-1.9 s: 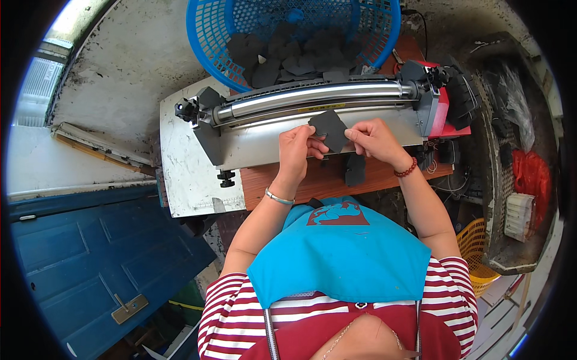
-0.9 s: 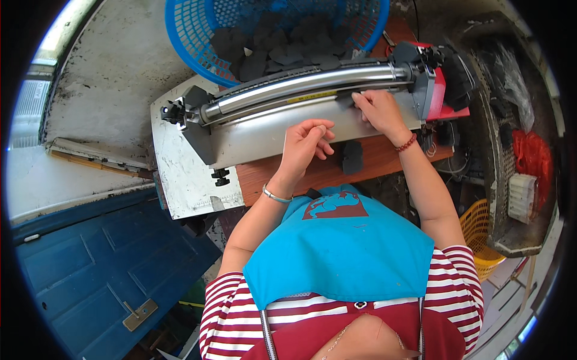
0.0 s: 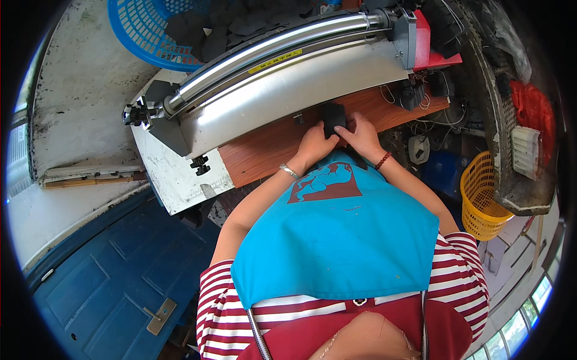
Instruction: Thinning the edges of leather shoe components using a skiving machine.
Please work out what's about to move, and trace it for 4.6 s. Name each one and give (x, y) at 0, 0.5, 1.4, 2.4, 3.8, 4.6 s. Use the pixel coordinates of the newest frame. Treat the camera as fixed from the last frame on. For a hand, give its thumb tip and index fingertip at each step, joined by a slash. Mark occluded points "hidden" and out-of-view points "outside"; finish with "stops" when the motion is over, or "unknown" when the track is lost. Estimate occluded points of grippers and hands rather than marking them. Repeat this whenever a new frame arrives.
stack of dark grey leather pieces: (334, 120) (341, 128) (358, 122) (293, 91) (268, 94) (265, 90)
left hand: (334, 136)/(325, 131) (335, 127)/(331, 121) (359, 122)/(356, 106) (278, 89)/(277, 80) (262, 94)/(252, 82) (251, 91)/(244, 81)
right hand: (338, 128)/(347, 120) (350, 135)/(350, 126) (359, 131)/(353, 118) (324, 94)/(320, 74) (303, 94)/(308, 102) (303, 86)/(309, 100)

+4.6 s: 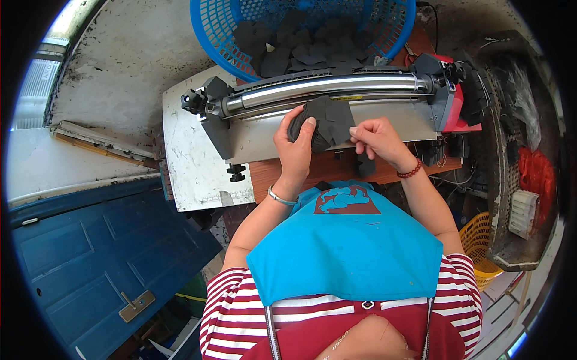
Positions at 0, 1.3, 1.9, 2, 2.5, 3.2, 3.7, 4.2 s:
left hand: (311, 120)/(305, 109) (313, 122)/(311, 110) (320, 121)/(316, 109) (320, 121)/(316, 109) (313, 121)/(309, 110) (317, 119)/(314, 106) stops
right hand: (353, 128)/(354, 142) (346, 130)/(350, 142) (352, 128)/(356, 141) (352, 128)/(356, 141) (372, 116)/(376, 127) (355, 126)/(360, 139) (348, 125)/(352, 136) (352, 124)/(348, 132)

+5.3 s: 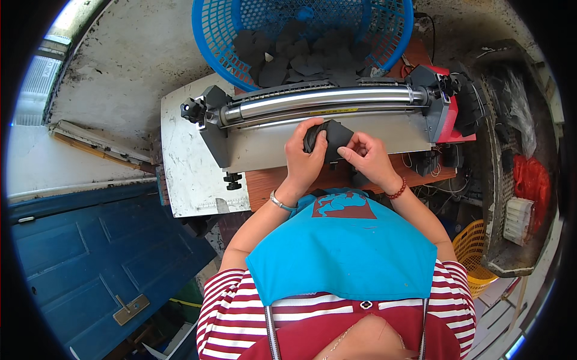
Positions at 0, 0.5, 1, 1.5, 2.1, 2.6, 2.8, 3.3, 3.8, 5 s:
stack of dark grey leather pieces: (328, 140) (329, 140) (323, 145) (323, 141) (321, 139) (319, 139) (321, 139) (322, 138) (328, 141) (341, 138)
left hand: (323, 134)/(320, 122) (323, 135)/(321, 122) (320, 137)/(318, 127) (319, 133)/(316, 123) (314, 130)/(311, 121) (311, 131)/(308, 122) (314, 130)/(312, 121) (318, 130)/(316, 116) (321, 137)/(317, 114) (335, 133)/(333, 117)
right hand: (341, 152)/(349, 152) (344, 147)/(346, 147) (360, 135)/(363, 146) (354, 127)/(356, 134) (343, 140)/(346, 146) (354, 140)/(363, 154) (359, 122)/(368, 137) (361, 127)/(367, 140) (351, 134)/(355, 148) (349, 146)/(347, 147)

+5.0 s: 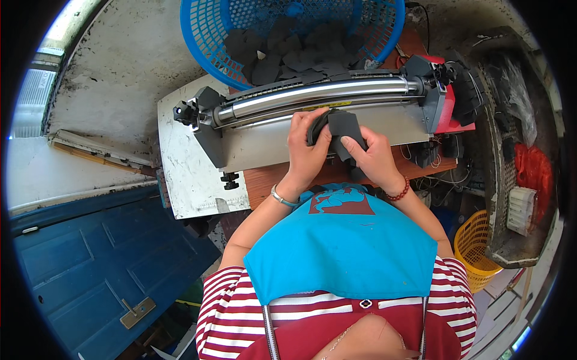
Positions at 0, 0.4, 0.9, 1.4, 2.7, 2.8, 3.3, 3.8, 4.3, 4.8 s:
stack of dark grey leather pieces: (335, 132) (326, 131) stops
left hand: (329, 127)/(326, 112) (315, 123)/(314, 111) (313, 126)/(312, 110) (311, 129)/(313, 110) (314, 126)/(316, 108) (313, 127)/(315, 108) (313, 133)/(313, 115) (315, 128)/(314, 112) stops
right hand: (344, 140)/(342, 141) (361, 135)/(366, 146) (347, 131)/(352, 143) (344, 126)/(353, 142) (346, 127)/(354, 138) (346, 130)/(353, 141) (354, 129)/(362, 142) (351, 130)/(360, 143) (347, 126)/(355, 139) (352, 129)/(359, 143)

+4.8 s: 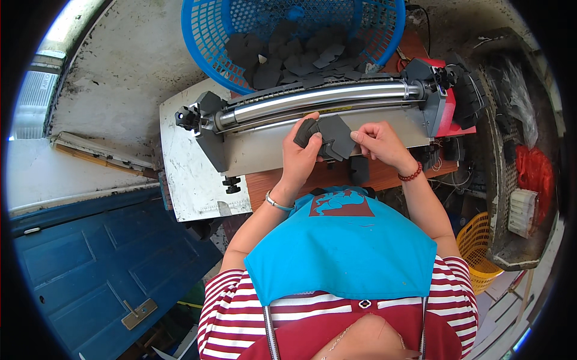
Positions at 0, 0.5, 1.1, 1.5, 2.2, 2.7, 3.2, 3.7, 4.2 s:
left hand: (318, 135)/(318, 117) (314, 135)/(315, 119) (313, 135)/(312, 118) (319, 132)/(320, 120) (328, 131)/(334, 126) (322, 129)/(329, 129) (318, 128)/(327, 126) stops
right hand: (352, 134)/(359, 147) (353, 135)/(358, 147) (369, 123)/(375, 137) (357, 134)/(363, 146) (352, 135)/(351, 146) (361, 136)/(367, 152) (351, 132)/(357, 147) (354, 134)/(363, 150) (360, 119)/(367, 135)

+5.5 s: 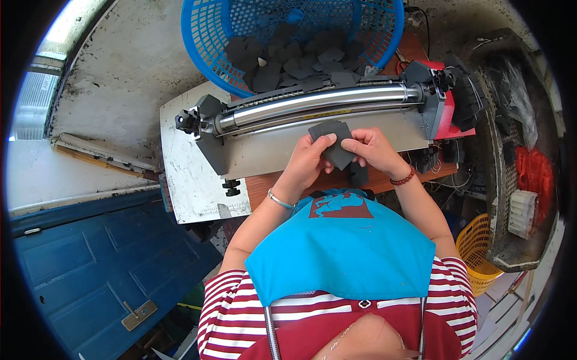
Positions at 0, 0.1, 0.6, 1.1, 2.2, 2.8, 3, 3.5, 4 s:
stack of dark grey leather pieces: (333, 142) (336, 142) (339, 134) (335, 133) (332, 132) (328, 132) (333, 132) (360, 125) hidden
left hand: (331, 135)/(337, 141) (329, 134)/(337, 140) (336, 132)/(331, 141) (323, 131)/(325, 147) (320, 132)/(325, 147) (315, 134)/(325, 147) (319, 133)/(327, 146) (328, 140)/(339, 141) (346, 182)/(353, 184)
right hand: (345, 141)/(345, 151) (348, 140)/(345, 152) (354, 142)/(358, 156) (368, 127)/(376, 142) (367, 124)/(376, 140) (362, 130)/(369, 145) (365, 119)/(374, 135) (366, 121)/(375, 134) (387, 157)/(390, 166)

